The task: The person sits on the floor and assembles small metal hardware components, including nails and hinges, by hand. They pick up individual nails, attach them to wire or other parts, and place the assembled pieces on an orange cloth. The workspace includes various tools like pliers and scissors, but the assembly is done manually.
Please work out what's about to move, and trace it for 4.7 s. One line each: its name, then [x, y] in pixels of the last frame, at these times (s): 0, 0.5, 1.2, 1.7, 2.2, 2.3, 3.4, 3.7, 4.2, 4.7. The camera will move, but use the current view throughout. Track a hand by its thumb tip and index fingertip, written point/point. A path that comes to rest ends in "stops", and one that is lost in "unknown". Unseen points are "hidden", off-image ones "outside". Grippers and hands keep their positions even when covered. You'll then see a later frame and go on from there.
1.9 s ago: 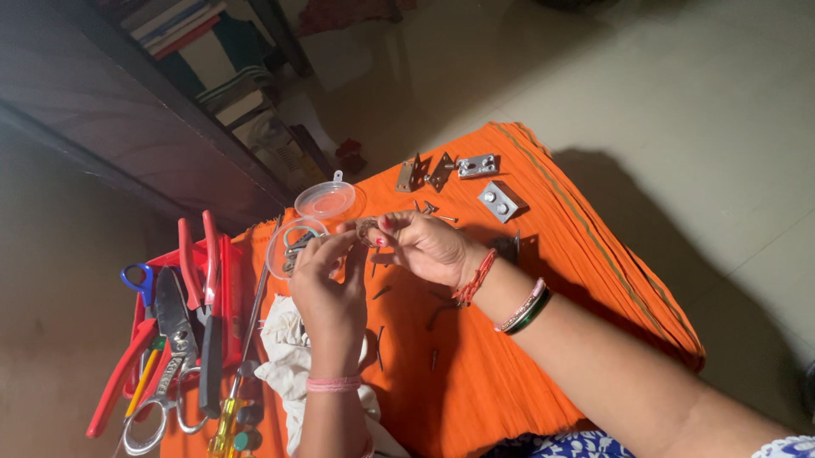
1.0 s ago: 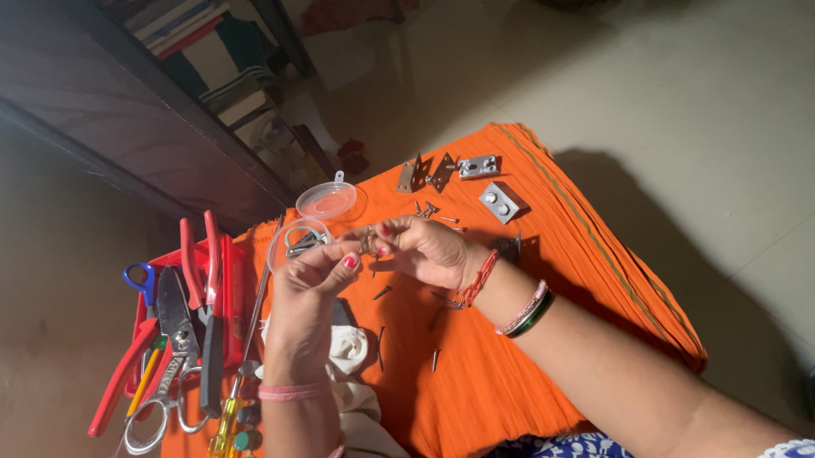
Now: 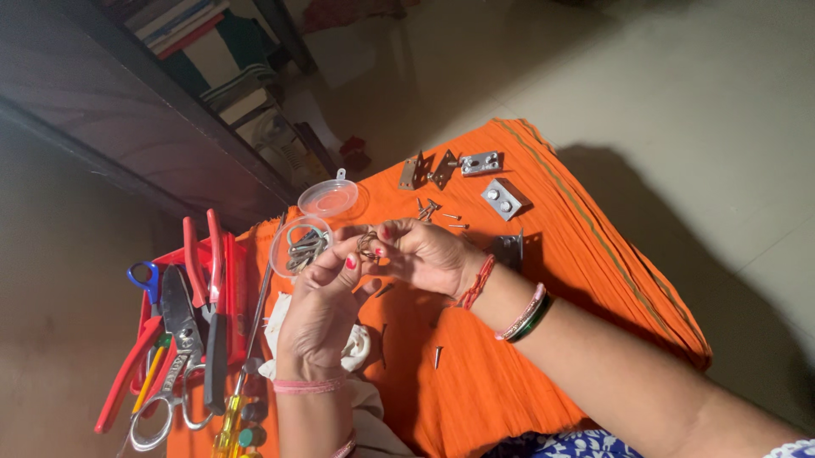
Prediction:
small coiled metal wire piece: [367, 248] [368, 241] [351, 242] [357, 246] [362, 263] [359, 264] [315, 282] [314, 286] [314, 287] [305, 280]
left hand: [353, 260]/[363, 246] [369, 251]/[367, 254] [346, 251]/[350, 252] [347, 255]/[359, 255] [357, 276]/[361, 273] [358, 277]/[357, 275] [307, 292]/[316, 281] [302, 301]/[289, 271] [310, 299]/[304, 283] [304, 292]/[297, 281]
right hand: [384, 246]/[384, 239] [375, 244]/[382, 242] [372, 239]/[365, 252] [376, 241]/[365, 243] [376, 252]/[373, 256] [372, 255]/[371, 257] [330, 282]/[326, 280] [335, 287]/[333, 278] [327, 287]/[326, 281] [314, 284]/[323, 279]

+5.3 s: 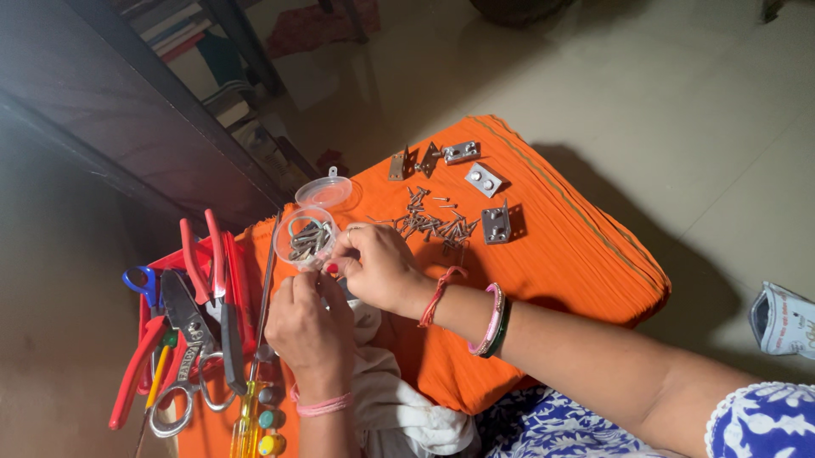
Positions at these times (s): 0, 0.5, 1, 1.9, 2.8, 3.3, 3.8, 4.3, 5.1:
small coiled metal wire piece: [321, 268] [319, 255] [290, 250] hidden hidden hidden hidden hidden hidden
left hand: [322, 273]/[315, 274] [310, 261]/[310, 268] [285, 253]/[283, 260] [303, 233]/[295, 216] [363, 233]/[362, 228] [383, 232]/[385, 218] [382, 224]/[383, 216] [384, 224]/[388, 214] [386, 233]/[385, 231]
right hand: [332, 264]/[338, 261] [332, 258]/[330, 249] [350, 228]/[344, 226] [407, 175]/[412, 202] [417, 186]/[420, 181] [419, 190]/[419, 186] [398, 208]/[395, 197] [403, 209]/[396, 207] [421, 183]/[418, 178]

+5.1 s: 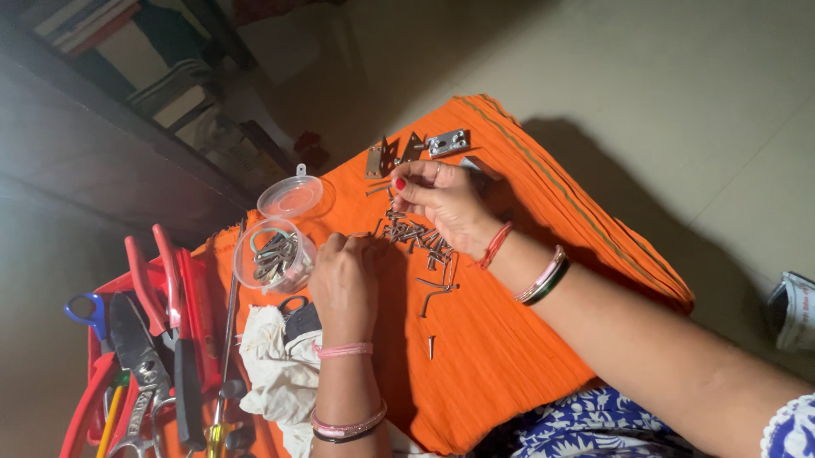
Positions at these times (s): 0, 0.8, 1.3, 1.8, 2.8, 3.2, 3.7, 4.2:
bunch of dark nails: [386, 186] [394, 188] [394, 204] [393, 204] [399, 211] [404, 212] [411, 214] [413, 206]
left hand: [364, 245]/[364, 242] [347, 243]/[350, 236] [333, 247]/[332, 240] [380, 214]/[367, 209] [379, 229]/[373, 231] [424, 301]/[426, 290] [410, 285]/[421, 269] [370, 288]/[361, 289]
right hand: [402, 183]/[398, 178] [413, 166]/[401, 173] [406, 189]/[397, 194] [406, 181]/[383, 201] [409, 185]/[389, 198] [405, 178]/[415, 196] [407, 179]/[397, 192] [413, 170]/[401, 186]

